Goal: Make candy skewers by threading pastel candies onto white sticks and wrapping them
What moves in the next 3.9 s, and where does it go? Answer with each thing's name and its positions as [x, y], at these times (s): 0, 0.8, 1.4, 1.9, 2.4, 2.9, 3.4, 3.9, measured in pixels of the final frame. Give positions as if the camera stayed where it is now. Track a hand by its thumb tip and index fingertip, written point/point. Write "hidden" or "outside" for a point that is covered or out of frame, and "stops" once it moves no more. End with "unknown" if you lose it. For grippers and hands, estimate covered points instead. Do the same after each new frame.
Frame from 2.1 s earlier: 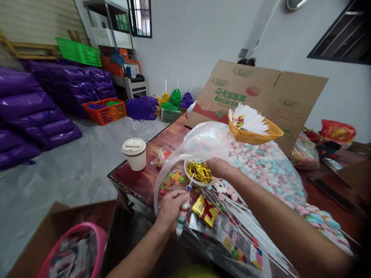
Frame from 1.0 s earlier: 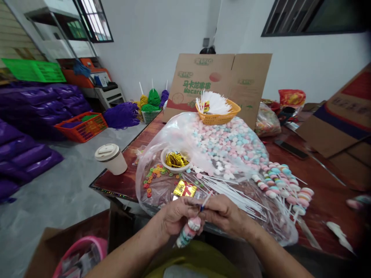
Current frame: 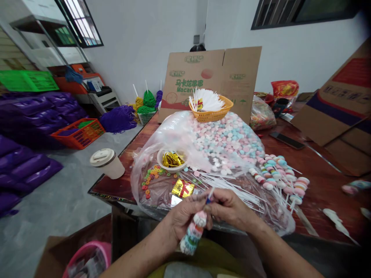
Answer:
wrapped pastel candy skewer: [194, 232] [206, 203] [218, 195] [241, 194] hidden hidden hidden hidden
clear printed candy wrapper: hidden hidden hidden hidden hidden [219, 190] [226, 193] [219, 182]
gold twist tie: [204, 201] [202, 183] hidden hidden hidden hidden hidden hidden
left hand: [207, 204]/[208, 205] [201, 186]/[196, 182] [203, 192]/[210, 190] [241, 233]/[238, 231] [217, 197]/[214, 196] [219, 194]/[214, 195] [227, 196]/[222, 196] [212, 184]/[217, 184]
right hand: [204, 207]/[200, 206] [213, 189]/[214, 194] [203, 197]/[210, 209] [239, 206]/[236, 200] outside [229, 193]/[230, 198] [230, 190]/[235, 202] [284, 192]/[278, 194]

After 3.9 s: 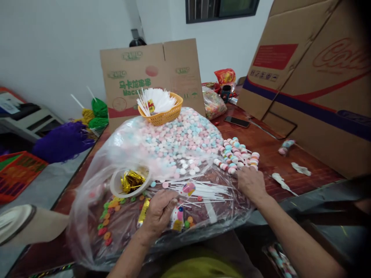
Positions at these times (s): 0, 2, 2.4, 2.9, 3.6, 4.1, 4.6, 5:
pastel candy skewer: hidden [211, 211] [216, 222] [205, 220] [197, 230] [191, 225] [171, 249] [171, 259]
clear printed candy wrapper: [182, 194] [203, 214] [203, 230] [200, 223] [193, 235] [192, 224] [171, 251] [174, 248]
left hand: [174, 201]/[181, 197] [200, 229]/[197, 207] [208, 262]/[197, 245] [214, 251]/[203, 229] [209, 256]/[207, 205] [201, 247]/[199, 228] [195, 225]/[196, 222] [181, 231]/[181, 239]
right hand: [243, 174]/[239, 178] [241, 209]/[235, 211] [243, 208]/[236, 208] [229, 219]/[225, 222] [216, 226]/[215, 228] [210, 215]/[205, 215] [198, 215]/[202, 222] [186, 207]/[188, 212]

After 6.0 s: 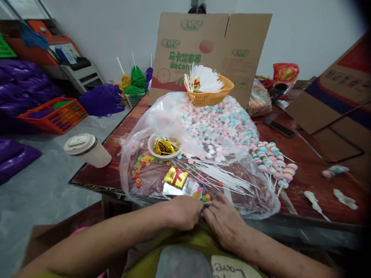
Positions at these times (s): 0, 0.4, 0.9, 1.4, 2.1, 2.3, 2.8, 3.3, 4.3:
pastel candy skewer: [178, 211] [169, 208] [159, 203] [158, 204] [148, 198] [154, 195] [184, 200] [188, 217] [187, 211]
clear printed candy wrapper: [179, 210] [170, 207] [159, 203] [158, 204] [148, 198] [154, 195] [185, 201] [188, 219] [186, 214]
gold twist tie: hidden hidden hidden hidden hidden [162, 163] [190, 182] [195, 186] [196, 189]
left hand: [198, 220]/[197, 223] [169, 195]/[172, 195] [171, 186]/[172, 190] [168, 186]/[169, 190] [153, 178]/[157, 183] [162, 175]/[165, 179] [192, 183]/[188, 195] [196, 197]/[198, 192] [197, 186]/[192, 189]
right hand: [208, 220]/[206, 225] [199, 182]/[202, 190] [204, 177]/[204, 177] [193, 161]/[189, 162] [169, 141]/[170, 145] [169, 167]/[163, 163] [194, 183]/[194, 166] [198, 196]/[192, 195] [202, 192]/[203, 198]

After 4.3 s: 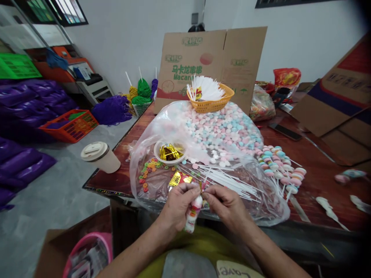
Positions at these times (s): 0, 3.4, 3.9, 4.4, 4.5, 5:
clear printed candy wrapper: hidden hidden [201, 192] [224, 186] [229, 189] [238, 187]
left hand: [202, 189]/[198, 192] [195, 185]/[192, 184] [201, 183]/[200, 185] [224, 188]/[221, 187] [230, 193]/[225, 195] [228, 183]/[228, 187]

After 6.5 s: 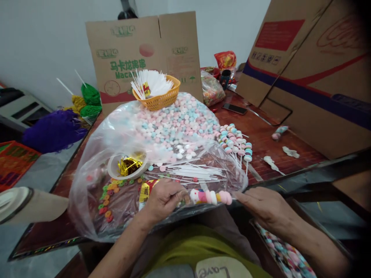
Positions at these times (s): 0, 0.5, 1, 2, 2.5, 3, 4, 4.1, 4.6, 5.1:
pink, white and yellow candy skewer: [212, 198] [215, 204] [198, 208] [188, 199] [196, 203] [194, 204] [187, 200] [186, 200] [187, 204] [192, 216]
clear printed candy wrapper: [194, 197] hidden hidden [178, 196] [181, 211] [187, 207] [180, 202] [177, 203] [175, 202] [181, 211]
right hand: [249, 200]/[231, 197] [237, 210]/[233, 212] [221, 210]/[225, 214] [218, 204]/[214, 208] [218, 189]/[209, 186] [219, 201]/[209, 202] [212, 198]/[204, 198] [215, 196]/[204, 196] [217, 205]/[205, 201] [219, 215]/[210, 213]

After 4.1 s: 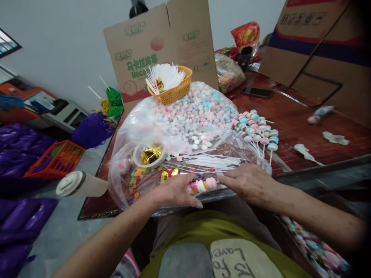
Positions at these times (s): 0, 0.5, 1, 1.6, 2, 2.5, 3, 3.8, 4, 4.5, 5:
pink, white and yellow candy skewer: [202, 185] [203, 188] [208, 199] [207, 190] [203, 191] [200, 193] [202, 191] [201, 188] [200, 190] [202, 188] [196, 185]
clear printed candy wrapper: [194, 188] [192, 187] [197, 194] [198, 192] [199, 193] [194, 192] [193, 188] [195, 186] [189, 193] [197, 188] [192, 184]
left hand: [202, 206]/[199, 183] [200, 199]/[186, 191] [209, 219]/[204, 206] [210, 201]/[199, 191] [209, 216]/[207, 172] [198, 210]/[196, 199] [198, 195]/[190, 192] [189, 194]/[190, 173] [193, 206]/[190, 202] [193, 190]/[193, 186] [210, 201]/[209, 179]
right hand: [232, 183]/[220, 183] [233, 190]/[221, 186] [234, 199]/[226, 197] [237, 193]/[229, 197] [225, 191]/[216, 194] [223, 192]/[222, 200] [221, 195]/[225, 204] [217, 188]/[227, 198] [225, 187]/[222, 191] [218, 190]/[225, 200] [209, 193]/[209, 198]

